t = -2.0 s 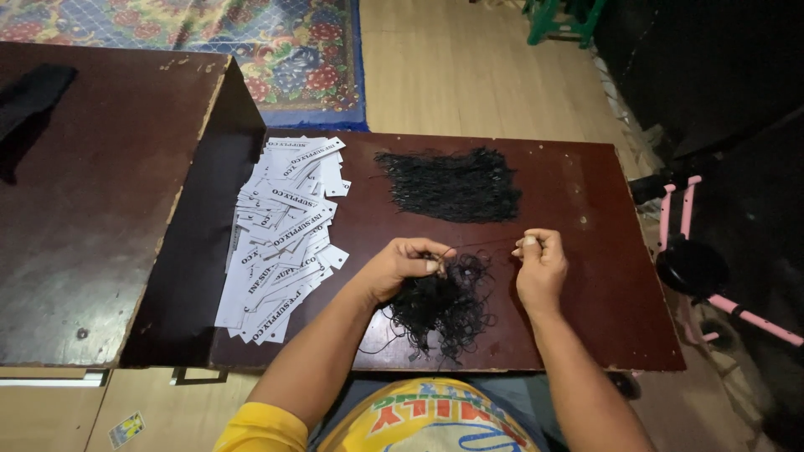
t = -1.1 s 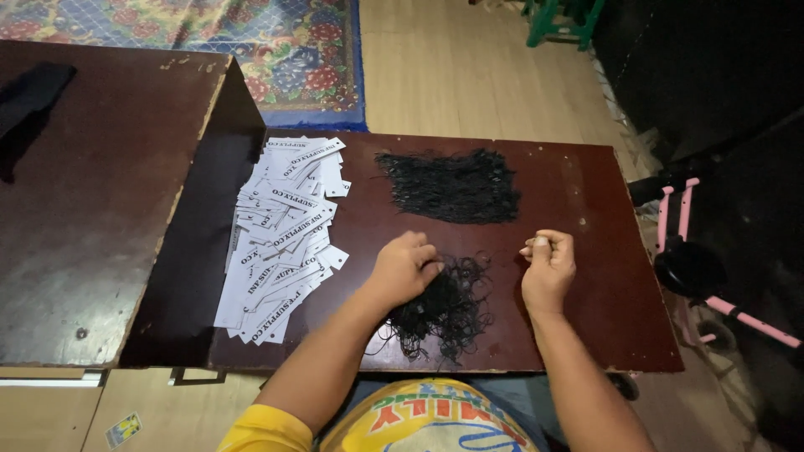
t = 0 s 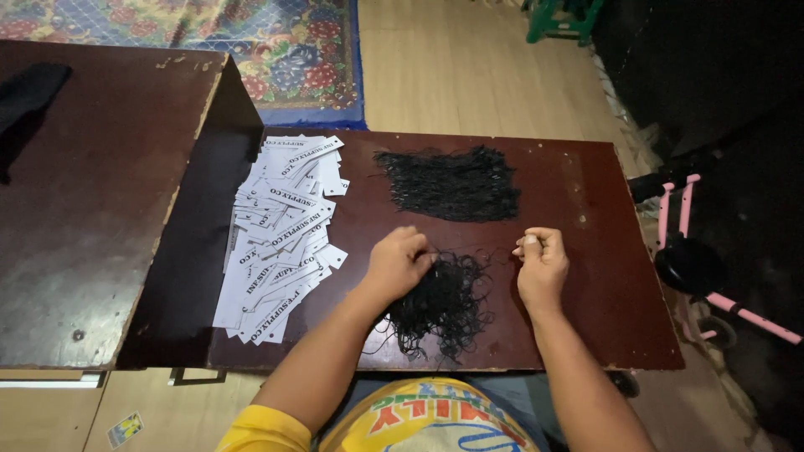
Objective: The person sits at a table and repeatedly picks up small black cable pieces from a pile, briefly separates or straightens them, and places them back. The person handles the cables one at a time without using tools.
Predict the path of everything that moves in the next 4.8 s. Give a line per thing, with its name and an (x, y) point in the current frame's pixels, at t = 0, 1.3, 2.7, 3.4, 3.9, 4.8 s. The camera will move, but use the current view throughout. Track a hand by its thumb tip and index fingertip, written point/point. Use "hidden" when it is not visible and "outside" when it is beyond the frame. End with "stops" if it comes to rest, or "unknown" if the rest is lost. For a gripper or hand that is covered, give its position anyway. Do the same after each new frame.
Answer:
left hand: (431, 256)/(422, 253) (431, 253)/(422, 251) (433, 275)/(432, 254) (444, 273)/(445, 271) (435, 256)/(432, 253) (427, 248)/(426, 249)
right hand: (528, 236)/(526, 233) (516, 240)/(514, 237) (550, 234)/(547, 230) (542, 234)/(538, 231) (529, 236)/(527, 234) (530, 235)/(528, 232)

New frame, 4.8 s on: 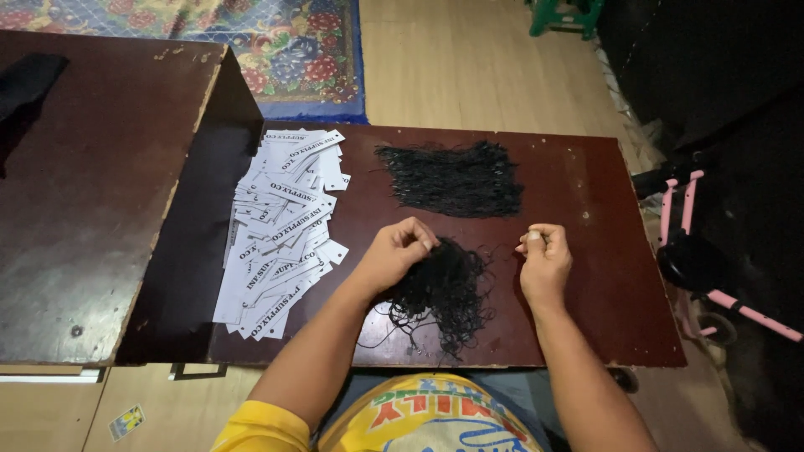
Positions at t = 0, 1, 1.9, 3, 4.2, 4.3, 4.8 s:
thin black cord piece: (482, 245) (494, 247) (478, 254) (474, 236) (467, 230) stops
left hand: (428, 245)/(427, 246) (419, 253)/(420, 253) (460, 272)/(463, 239) (424, 233)/(412, 236) (414, 222)/(410, 222) (410, 219)/(406, 219) (408, 219)/(404, 220)
right hand: (533, 232)/(530, 229) (559, 230)/(558, 226) (488, 258)/(484, 256) (533, 229)/(531, 228) (527, 230)/(526, 228) (526, 230)/(525, 228) (521, 231)/(522, 228)

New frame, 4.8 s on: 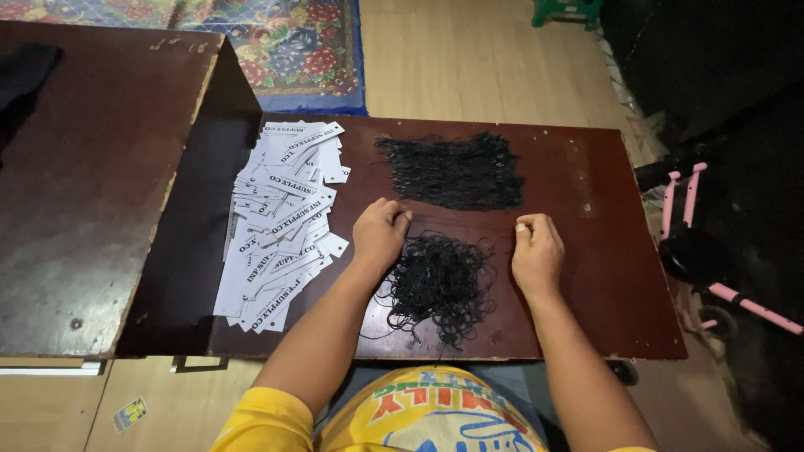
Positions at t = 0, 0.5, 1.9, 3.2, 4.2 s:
left hand: (409, 213)/(405, 213) (410, 208)/(401, 215) (408, 217)/(400, 217) (414, 231)/(404, 211) (417, 221)/(404, 195)
right hand: (522, 224)/(523, 222) (522, 225)/(524, 221) (514, 232)/(513, 227) (511, 232)/(512, 224) (499, 231)/(513, 211)

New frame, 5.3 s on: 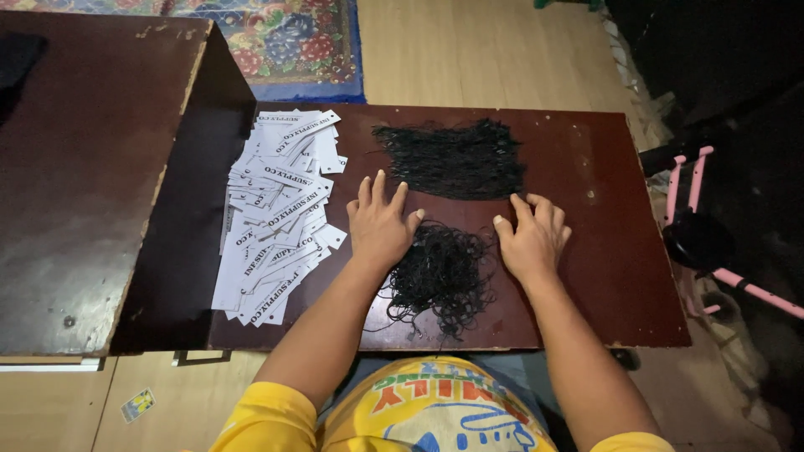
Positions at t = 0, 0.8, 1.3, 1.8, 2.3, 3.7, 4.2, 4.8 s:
left hand: (421, 214)/(403, 184) (421, 215)/(403, 183) (419, 215)/(401, 183) (420, 214)/(400, 179) (438, 243)/(429, 235) (451, 244)/(443, 240) (454, 247)/(448, 243) (461, 298)/(463, 237)
right hand: (498, 221)/(515, 197) (500, 219)/(516, 199) (497, 220)/(516, 196) (500, 216)/(521, 190) (478, 244)/(476, 233) (462, 256)/(460, 246) (458, 252)/(461, 243) (479, 232)/(482, 230)

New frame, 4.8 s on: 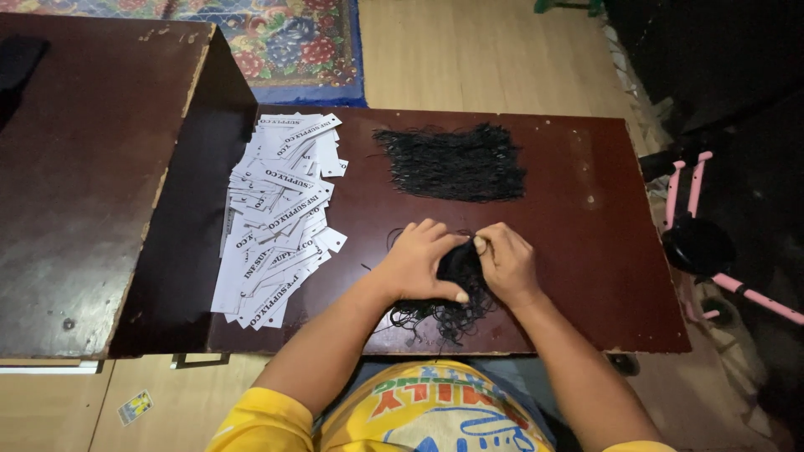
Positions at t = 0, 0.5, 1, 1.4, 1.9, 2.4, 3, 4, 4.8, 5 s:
left hand: (461, 302)/(463, 241) (441, 255)/(453, 234) (455, 259)/(450, 231) (449, 255)/(449, 233) (445, 252)/(449, 233) (466, 262)/(467, 218) (463, 260)/(462, 252) (459, 247)/(454, 246) stops

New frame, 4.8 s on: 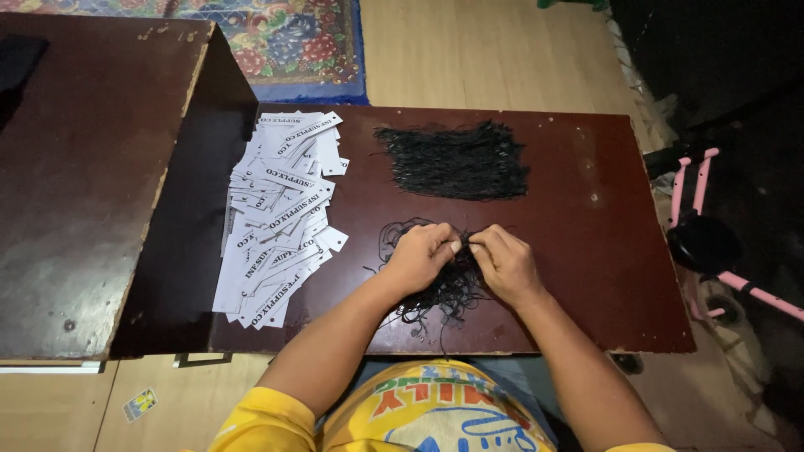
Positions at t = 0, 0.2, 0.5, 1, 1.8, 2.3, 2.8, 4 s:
left hand: (459, 244)/(453, 244) (458, 245)/(453, 245) (458, 244)/(453, 243) (458, 245)/(455, 242) (459, 251)/(449, 246) (441, 223)/(442, 230) (453, 239)/(444, 227) (461, 260)/(454, 258)
right hand: (474, 244)/(474, 239) (479, 242)/(477, 235) (480, 242)/(477, 235) (480, 241)/(478, 234) (497, 231)/(498, 225) (491, 232)/(488, 228) (484, 239)/(487, 235) (500, 231)/(501, 222)

